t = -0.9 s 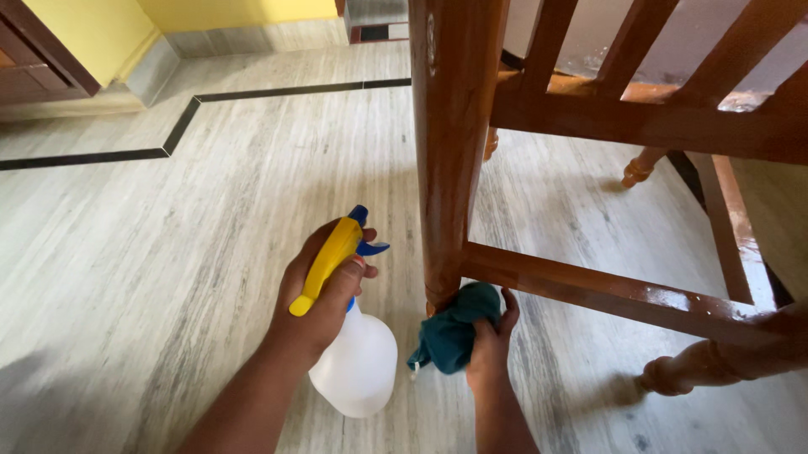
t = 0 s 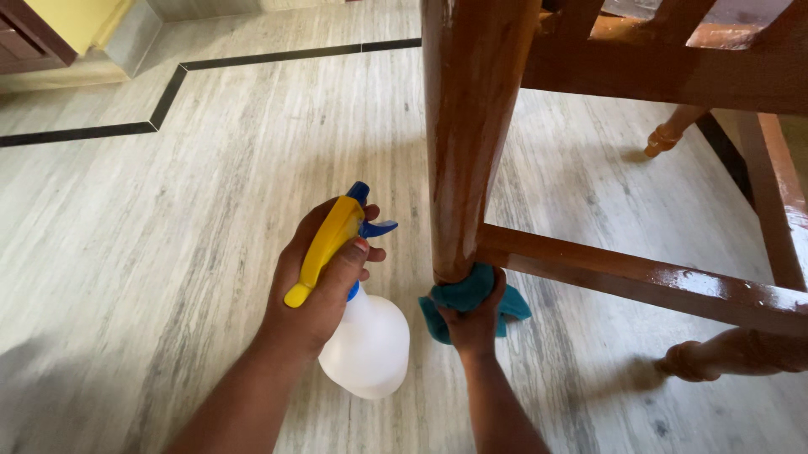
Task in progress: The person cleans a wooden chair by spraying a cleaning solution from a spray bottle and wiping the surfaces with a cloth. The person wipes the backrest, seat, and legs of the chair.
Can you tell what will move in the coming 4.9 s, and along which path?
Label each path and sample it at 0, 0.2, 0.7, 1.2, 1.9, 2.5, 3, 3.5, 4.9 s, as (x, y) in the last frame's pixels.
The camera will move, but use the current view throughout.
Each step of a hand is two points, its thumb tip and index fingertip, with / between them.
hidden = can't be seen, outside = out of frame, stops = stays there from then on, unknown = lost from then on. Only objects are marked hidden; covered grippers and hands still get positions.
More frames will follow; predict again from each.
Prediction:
white spray bottle with yellow and blue trigger head: (357, 306) (353, 307) (349, 306) (343, 304) (327, 310) (333, 307) (336, 304) (340, 306) (298, 322)
teal cleaning cloth: (471, 300) (474, 307) (430, 304) (451, 290) (464, 332) (467, 289) (477, 298) (454, 310) (533, 84)
left hand: (358, 241)/(356, 201) (357, 241)/(355, 200) (348, 230)/(344, 191) (340, 230)/(336, 193) (324, 230)/(321, 189) (323, 226)/(320, 191) (328, 233)/(325, 199) (336, 230)/(333, 193) (309, 250)/(294, 153)
right hand: (433, 301)/(494, 266) (446, 305)/(486, 279) (414, 311)/(463, 287) (417, 300)/(399, 269) (459, 327)/(463, 291) (436, 281)/(488, 243) (441, 316)/(457, 294) (435, 312)/(457, 294) (456, 128)/(524, 57)

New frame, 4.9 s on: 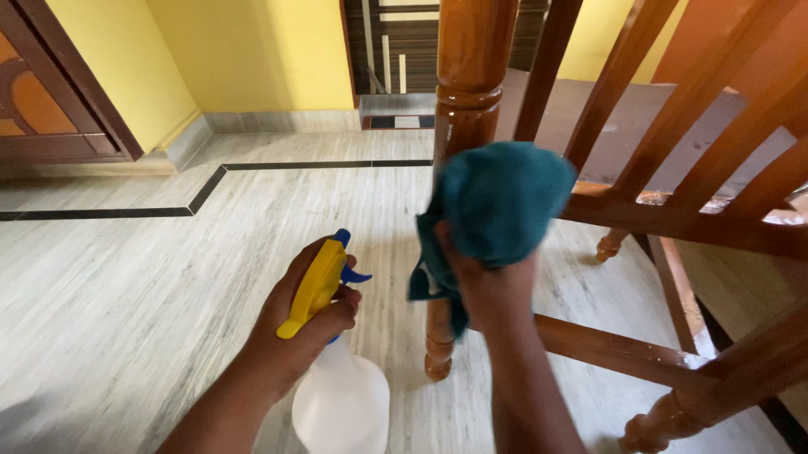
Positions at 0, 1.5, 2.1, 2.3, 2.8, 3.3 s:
white spray bottle with yellow and blue trigger head: (335, 357) outside (408, 417) (390, 409) (376, 408) (392, 413)
teal cleaning cloth: (490, 217) (499, 430) (489, 386) (478, 338) (473, 324) (472, 352)
left hand: (350, 306)/(345, 246) (489, 414)/(496, 402) (445, 361)/(449, 336) (426, 349)/(431, 326) (411, 353)/(419, 325) (432, 355)/(439, 326)
right hand: (445, 238)/(485, 202) (496, 438)/(520, 419) (501, 392)/(522, 366) (504, 331)/(530, 300) (440, 344)/(459, 262) (468, 343)/(466, 286)

